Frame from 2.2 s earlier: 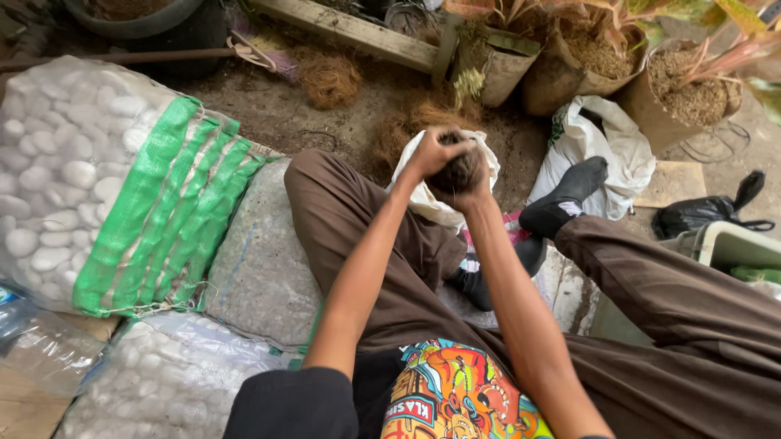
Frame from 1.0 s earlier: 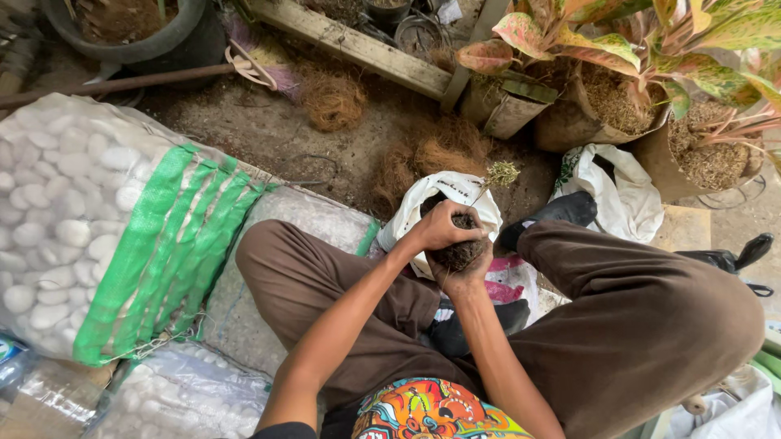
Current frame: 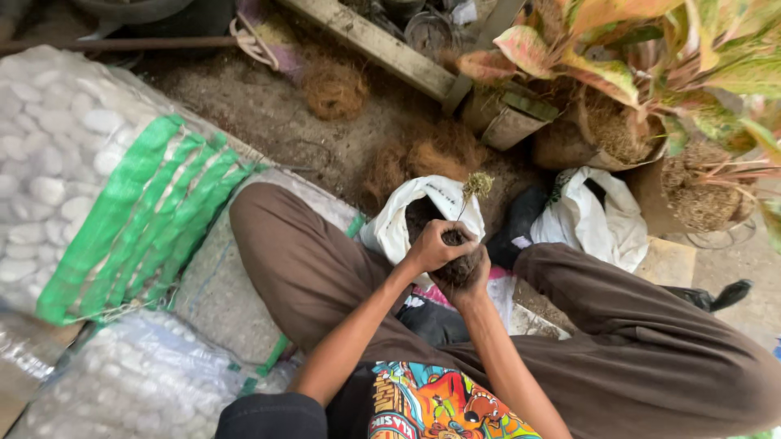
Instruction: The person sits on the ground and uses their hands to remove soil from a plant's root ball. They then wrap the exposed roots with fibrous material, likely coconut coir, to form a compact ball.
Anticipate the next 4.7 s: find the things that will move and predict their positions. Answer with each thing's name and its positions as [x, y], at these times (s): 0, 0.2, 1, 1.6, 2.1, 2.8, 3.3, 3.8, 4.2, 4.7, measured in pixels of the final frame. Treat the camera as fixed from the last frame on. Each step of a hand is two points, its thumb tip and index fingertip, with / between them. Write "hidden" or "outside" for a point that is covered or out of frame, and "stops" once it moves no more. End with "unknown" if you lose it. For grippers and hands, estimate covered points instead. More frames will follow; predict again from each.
small variegated plant with a soil root ball: [456, 254] [448, 248] [427, 227] [437, 224] [441, 231] [445, 217] [433, 224] [436, 227] [438, 222] [441, 220]
left hand: [473, 246]/[473, 241] [465, 238]/[462, 235] [447, 225]/[441, 218] [460, 239]/[446, 220] [457, 238]/[450, 230] [468, 223]/[442, 189] [435, 203]/[431, 202] [443, 202]/[445, 209] [464, 217]/[453, 216] [466, 218]/[452, 212]
right hand: [481, 244]/[453, 233] [474, 233]/[441, 225] [459, 210]/[425, 209] [454, 199]/[428, 197] [457, 220]/[438, 216] [472, 214]/[450, 205] [470, 217]/[453, 203] [462, 217]/[441, 210] [463, 217]/[444, 212] [463, 215]/[452, 214]

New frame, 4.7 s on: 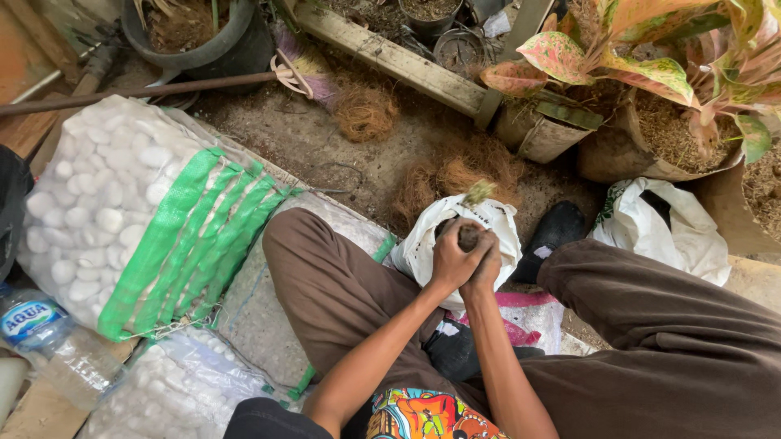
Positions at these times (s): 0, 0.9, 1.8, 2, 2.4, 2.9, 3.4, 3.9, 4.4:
left hand: [489, 236]/[476, 229] [470, 221]/[470, 221] [470, 228]/[470, 230] [473, 228]/[476, 228] [467, 228]/[476, 223] [464, 224]/[471, 213] [450, 220]/[469, 214] [464, 228]/[468, 218] [460, 227]/[457, 221]
right hand: [493, 231]/[481, 230] [487, 223]/[467, 221] [489, 233]/[472, 229] [496, 236]/[478, 227] [494, 237]/[476, 229] [496, 233]/[479, 227] [497, 230]/[476, 226] [496, 228]/[476, 224] [488, 225]/[475, 219]

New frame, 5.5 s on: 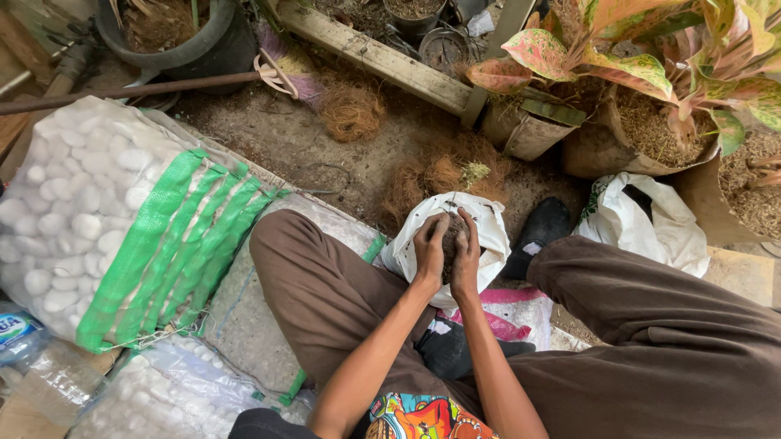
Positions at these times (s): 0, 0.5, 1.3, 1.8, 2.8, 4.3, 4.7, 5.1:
small variegated plant with a soil root ball: [449, 239] [450, 239] [457, 240] [459, 238] [456, 247] [455, 248] [455, 264] [455, 265]
left hand: [444, 219]/[451, 217] [451, 223]/[455, 222] [450, 222]/[458, 224] [456, 227]/[454, 214] [466, 243]/[459, 224] [468, 246]/[470, 231] [471, 273]/[475, 256] [471, 276]/[472, 256]
right hand: [463, 232]/[460, 212] [465, 233]/[455, 224] [472, 232]/[461, 222] [482, 230]/[466, 221] [481, 234]/[462, 221] [501, 245]/[468, 214] [486, 232]/[447, 226] [483, 224]/[444, 234]

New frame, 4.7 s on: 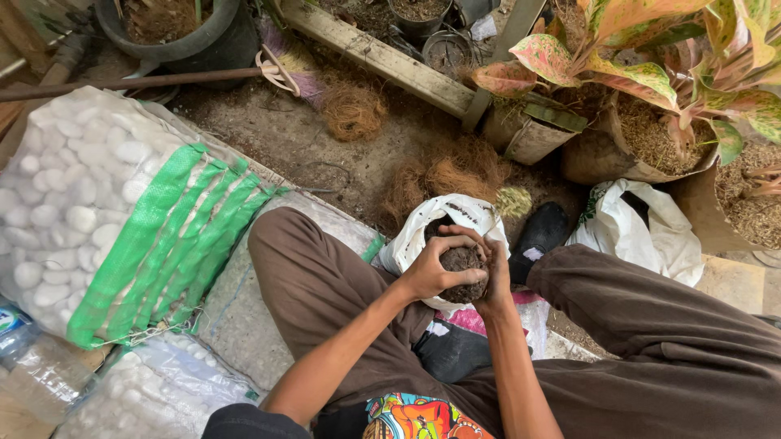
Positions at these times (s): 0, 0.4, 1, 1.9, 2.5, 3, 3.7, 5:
small variegated plant with a soil root ball: [461, 268] [462, 270] [479, 290] [476, 264] [483, 270] [479, 260] [476, 245] [481, 259]
left hand: [478, 279]/[481, 261] [479, 281]/[479, 261] [501, 298]/[497, 278] [489, 254]/[495, 248] [503, 254]/[503, 248] [484, 237]/[493, 235] [478, 239]/[481, 218] [474, 232]/[491, 236]
right hand: [493, 237]/[453, 230] [490, 230]/[451, 238] [510, 246]/[477, 254] [521, 217]/[470, 219] [518, 231]/[489, 237] [503, 228]/[484, 226] [510, 222]/[485, 207] [514, 247]/[493, 226]

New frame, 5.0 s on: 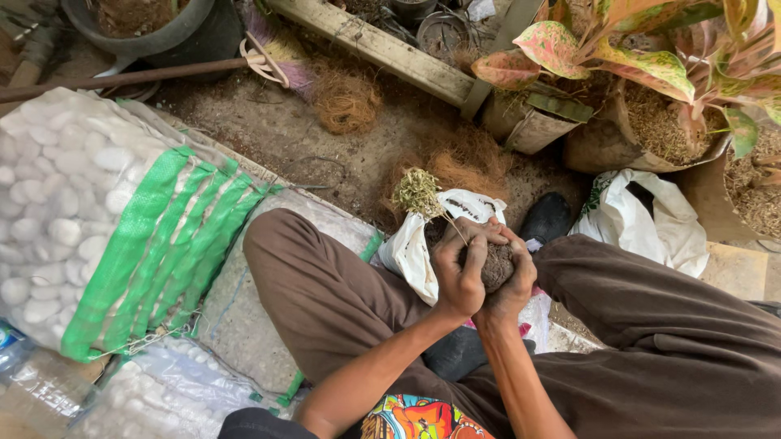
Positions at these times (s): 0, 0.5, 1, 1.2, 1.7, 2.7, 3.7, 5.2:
small variegated plant with a soil root ball: [487, 261] [497, 271] [501, 251] [484, 249] [458, 250] [448, 248] stops
left hand: [481, 237]/[498, 240] [481, 248]/[511, 242] [477, 253]/[491, 217] [465, 225]/[478, 215] [473, 256]/[465, 224] [461, 250]/[455, 226] [456, 249]/[452, 227] [420, 220]/[448, 218]
right hand: [521, 247]/[498, 223] [524, 245]/[507, 237] [541, 248]/[522, 223] [537, 273]/[521, 227] [486, 220]/[476, 215] [444, 230]/[441, 216] [464, 239]/[462, 213] [458, 240]/[456, 223]

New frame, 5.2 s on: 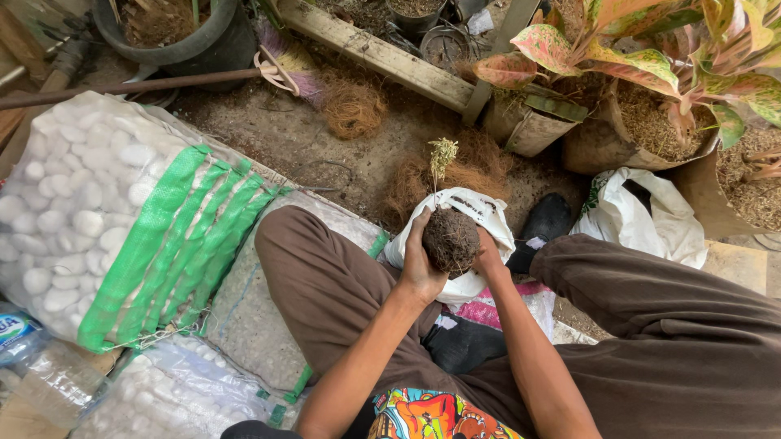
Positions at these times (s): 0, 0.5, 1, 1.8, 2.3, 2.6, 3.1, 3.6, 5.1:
right hand: [462, 242]/[459, 226] [455, 243]/[460, 220] [444, 248]/[442, 233] [441, 246]/[439, 226] [442, 249]/[442, 225] [440, 248]/[438, 226] [446, 246]/[447, 224] [453, 241]/[454, 227] [456, 234]/[457, 224]

